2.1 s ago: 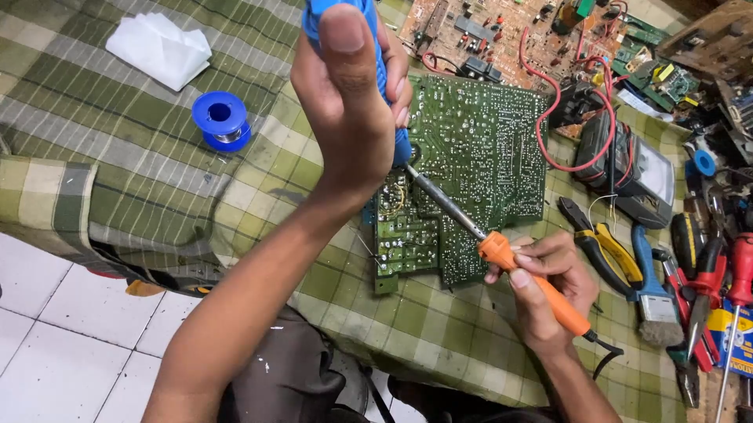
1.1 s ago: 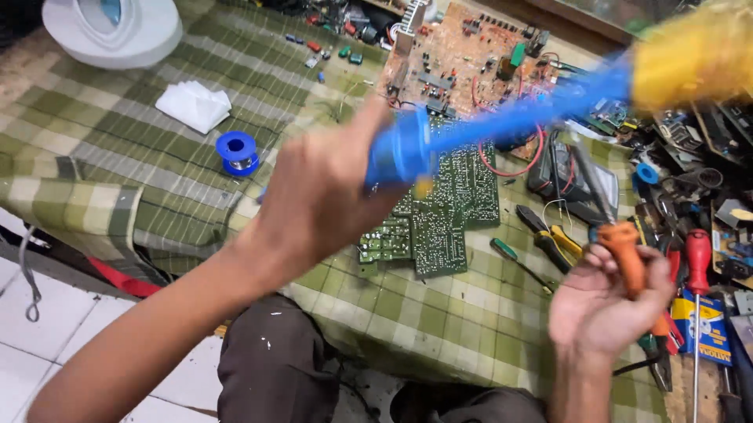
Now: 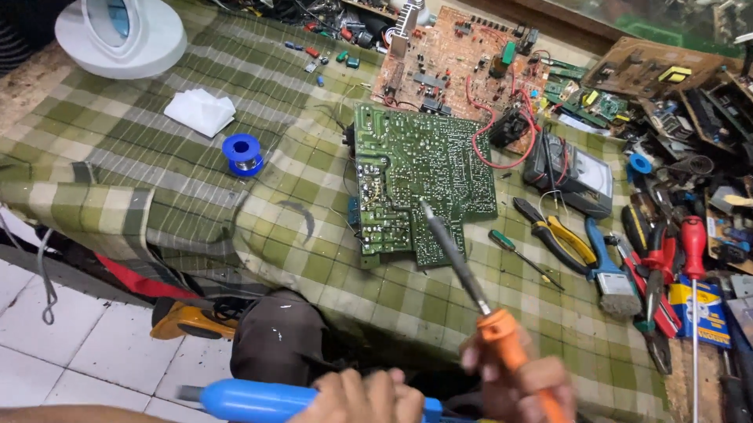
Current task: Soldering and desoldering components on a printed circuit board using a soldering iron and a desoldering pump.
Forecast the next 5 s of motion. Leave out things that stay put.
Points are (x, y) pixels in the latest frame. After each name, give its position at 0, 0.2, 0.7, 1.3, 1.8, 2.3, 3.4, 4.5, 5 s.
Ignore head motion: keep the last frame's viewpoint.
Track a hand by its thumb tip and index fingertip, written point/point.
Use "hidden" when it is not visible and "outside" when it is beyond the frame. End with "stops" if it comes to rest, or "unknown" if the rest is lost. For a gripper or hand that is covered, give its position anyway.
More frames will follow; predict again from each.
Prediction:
blue desoldering pump: (382, 411) (399, 398) (380, 155) (332, 64) (327, 64) (314, 73) (321, 74) (299, 71) (374, 121)
orange soldering iron: (500, 330) (475, 337) (628, 217) (479, 205) (448, 209) (437, 212) (428, 224) (431, 226) (544, 208)
left hand: (400, 367)/(387, 395) (420, 366)/(407, 390) (431, 208)/(401, 182) (330, 52)/(353, 90) (340, 71)/(350, 92) (322, 74)/(342, 92) (334, 77)/(349, 89) (288, 67)/(330, 93) (394, 141)/(372, 109)
right hand: (525, 403)/(520, 400) (500, 403)/(491, 402) (649, 250)/(632, 251) (496, 230)/(504, 227) (465, 230)/(473, 226) (455, 232)/(462, 229) (443, 244)/(451, 246) (445, 248)/(454, 249) (554, 239)/(553, 236)

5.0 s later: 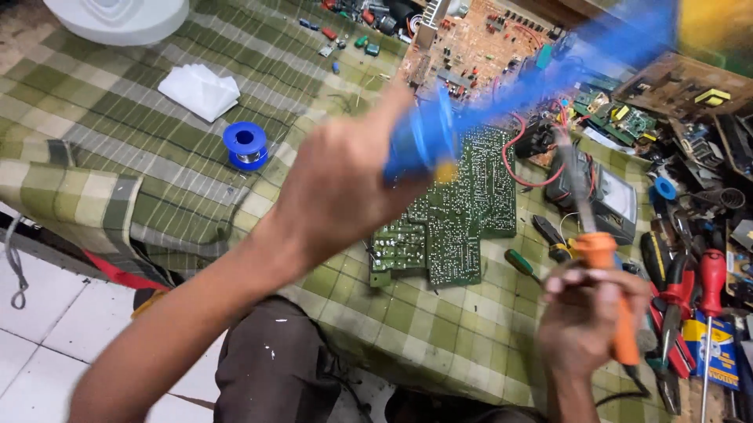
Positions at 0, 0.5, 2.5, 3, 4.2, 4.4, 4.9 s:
blue desoldering pump: (421, 139) (424, 333) hidden (293, 163) (304, 152) stops
orange soldering iron: (597, 250) (643, 284) outside outside hidden hidden hidden
red utility knife: (673, 341) (673, 341) (673, 341) (673, 341) (582, 234) (560, 208) (468, 164)
red-handled long-nose pliers: (675, 298) (675, 298) (675, 298) (675, 298) (644, 289) (642, 283) (642, 283)
left hand: (443, 166)/(420, 124) (399, 307)/(410, 320) unknown
right hand: (602, 286)/(598, 279) (693, 360)/(654, 333) outside (741, 236)/(730, 236) (655, 286)/(657, 262) (543, 221)/(541, 207) (422, 171)/(422, 160)

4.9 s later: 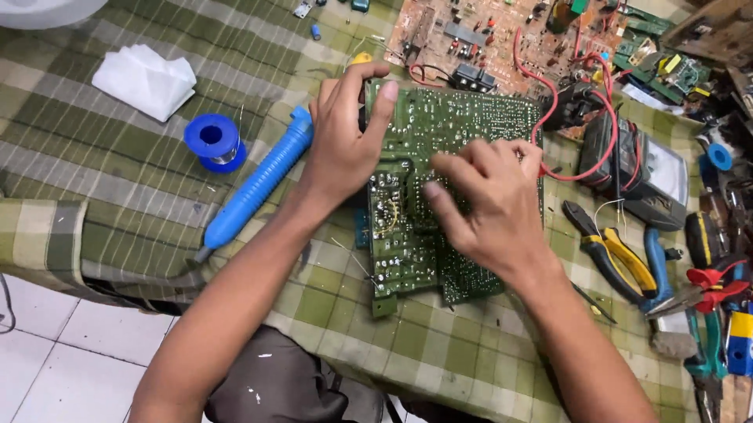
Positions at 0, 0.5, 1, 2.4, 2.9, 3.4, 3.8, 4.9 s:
red utility knife: (494, 165) (477, 173) (481, 178) (490, 184) (496, 186) (488, 198) stops
left hand: (391, 90)/(391, 71) (392, 95)/(387, 72) (397, 95)/(391, 72) (410, 103)/(398, 80) (403, 105)/(392, 79) (399, 106)/(389, 79) stops
right hand: (434, 181)/(432, 165) (418, 175)/(434, 176) (416, 180)/(435, 179) (423, 181)/(441, 185) (423, 185)/(441, 190) (410, 186)/(428, 179) (414, 179)/(448, 176) (414, 182)/(452, 180)

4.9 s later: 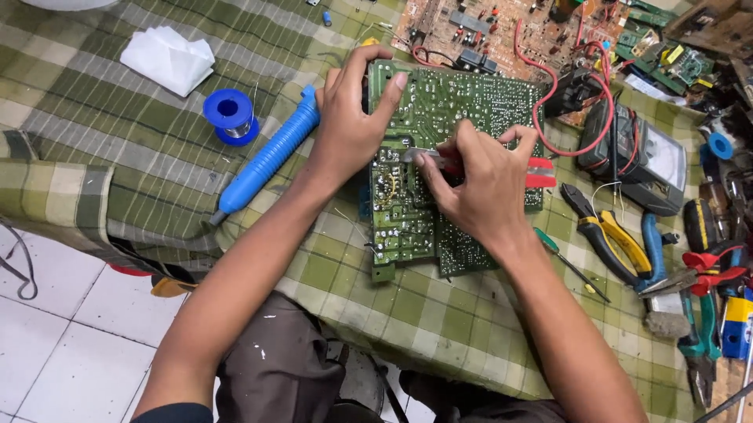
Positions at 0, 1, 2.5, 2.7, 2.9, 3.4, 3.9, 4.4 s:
red utility knife: (482, 166) (481, 171) (485, 178) (484, 178) (487, 184) (489, 171) (471, 169) (473, 167)
right hand: (414, 153)/(449, 152) (413, 155)/(446, 157) (411, 148)/(442, 166) (409, 147)/(439, 165) (406, 145)/(432, 167) (409, 149)/(442, 165) (405, 157)/(442, 162) (410, 154)/(444, 159)

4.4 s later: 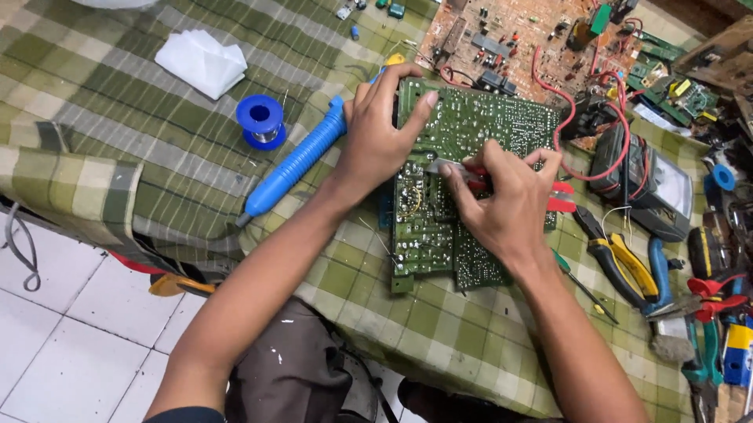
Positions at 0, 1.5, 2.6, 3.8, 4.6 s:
red utility knife: (501, 184) (527, 185) (537, 185) (540, 188) (531, 202)

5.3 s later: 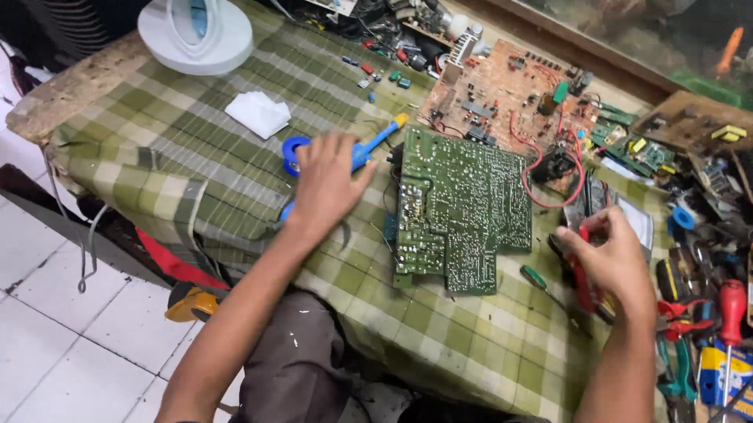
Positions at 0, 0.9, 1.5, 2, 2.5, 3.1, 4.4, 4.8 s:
blue desoldering pump: (341, 167) (380, 125) (375, 128) (316, 123) (331, 128) (321, 118) (380, 153) (380, 153)
orange soldering iron: hidden hidden hidden (585, 221) (502, 238) stops
red utility knife: (585, 270) (567, 271) stops
blue spool of solder wire: (295, 154) (295, 154) (295, 154) hidden hidden hidden (306, 148) (330, 138)
left hand: (380, 165)/(360, 141) (388, 120)/(397, 132) (352, 135)/(405, 137) (293, 141)/(346, 119) (313, 144)/(356, 123) (312, 127)/(342, 111) (337, 155)/(320, 115) (357, 137)/(347, 110)
right hand: (561, 231)/(584, 233) outside unknown

